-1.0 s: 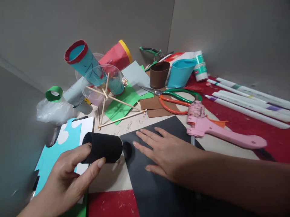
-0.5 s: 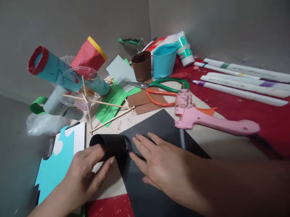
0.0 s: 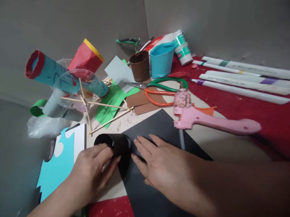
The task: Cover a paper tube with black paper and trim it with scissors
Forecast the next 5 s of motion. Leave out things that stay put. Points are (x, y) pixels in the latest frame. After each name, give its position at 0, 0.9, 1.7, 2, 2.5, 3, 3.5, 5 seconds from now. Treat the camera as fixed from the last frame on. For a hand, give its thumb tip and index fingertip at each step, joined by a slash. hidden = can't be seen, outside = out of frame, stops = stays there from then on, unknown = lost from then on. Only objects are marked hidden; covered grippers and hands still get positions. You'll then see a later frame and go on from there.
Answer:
black paper tube: (114, 146) (119, 145) (120, 147) (120, 147) (122, 146) (120, 147) (118, 150) (109, 148)
left hand: (115, 157)/(113, 166) (122, 152)/(118, 162) (110, 144)/(115, 143) (111, 146)/(115, 146) (110, 145)/(114, 148) (110, 145)/(114, 149) (110, 145)/(114, 147) (105, 170)/(103, 123)
right hand: (142, 172)/(132, 155) (144, 176)/(134, 157) (132, 141)/(125, 135) (119, 140)/(102, 134) (115, 138)/(117, 143) (112, 139)/(116, 145) (113, 140)/(113, 143) (134, 147)/(127, 150)

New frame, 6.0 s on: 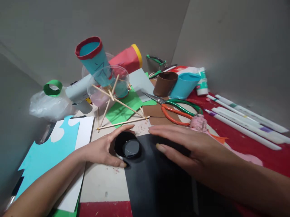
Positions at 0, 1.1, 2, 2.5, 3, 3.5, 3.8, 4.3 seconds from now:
black paper tube: (127, 146) (133, 167) hidden hidden (128, 149) stops
black paper sheet: (159, 184) (169, 168) (151, 177) (151, 175) (162, 192) stops
left hand: (128, 167)/(134, 127) (122, 135)/(128, 149) (114, 145)/(117, 179) (114, 136)/(125, 171) (101, 118)/(113, 118) (144, 170)/(145, 129) (143, 166)/(145, 131) (147, 168)/(145, 133)
right hand: (157, 144)/(145, 133) (140, 135)/(144, 143) unknown

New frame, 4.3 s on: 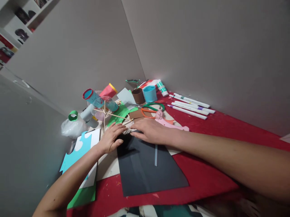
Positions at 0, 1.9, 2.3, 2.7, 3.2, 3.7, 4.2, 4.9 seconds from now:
left hand: (124, 142)/(129, 129) outside (123, 142)/(122, 126) (123, 143)/(121, 124) (129, 169)/(124, 141) (146, 168)/(149, 155) (147, 172)/(150, 159) (148, 173)/(151, 161)
right hand: (132, 133)/(131, 132) (135, 138)/(138, 136) (135, 139)/(136, 134) (136, 139)/(135, 134) (136, 137)/(134, 131) (159, 124)/(159, 118) (174, 127)/(168, 118) (178, 111)/(175, 106)

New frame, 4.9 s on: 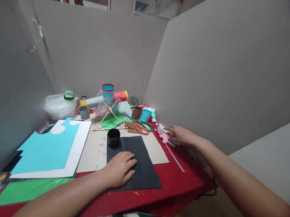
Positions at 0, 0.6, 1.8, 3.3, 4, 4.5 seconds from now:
pink hot glue gun: (166, 139) (169, 146) stops
orange and green scissors: (140, 125) hidden (136, 135) (131, 136) stops
left hand: (133, 172)/(138, 163) (134, 176)/(137, 166) (135, 176)/(137, 169) (137, 169)/(139, 166) stops

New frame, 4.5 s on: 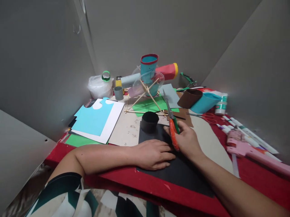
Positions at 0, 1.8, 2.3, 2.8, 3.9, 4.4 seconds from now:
orange and green scissors: (172, 122) (175, 124) (174, 123) (172, 125) (169, 125) (167, 126)
stack of blue and white paper sheets: (95, 119) (99, 124) (102, 126) (103, 136) (100, 134) (100, 134)
left hand: (170, 166)/(174, 159) (97, 109)/(94, 106) (98, 110)/(95, 107) (94, 119)/(91, 116) (83, 108)/(80, 105) (95, 113)/(92, 110)
right hand: (164, 127)/(169, 129) (160, 130)/(169, 132) (160, 131)/(168, 131) (161, 133)/(165, 130) (163, 130)/(163, 129) (159, 133)/(161, 130)

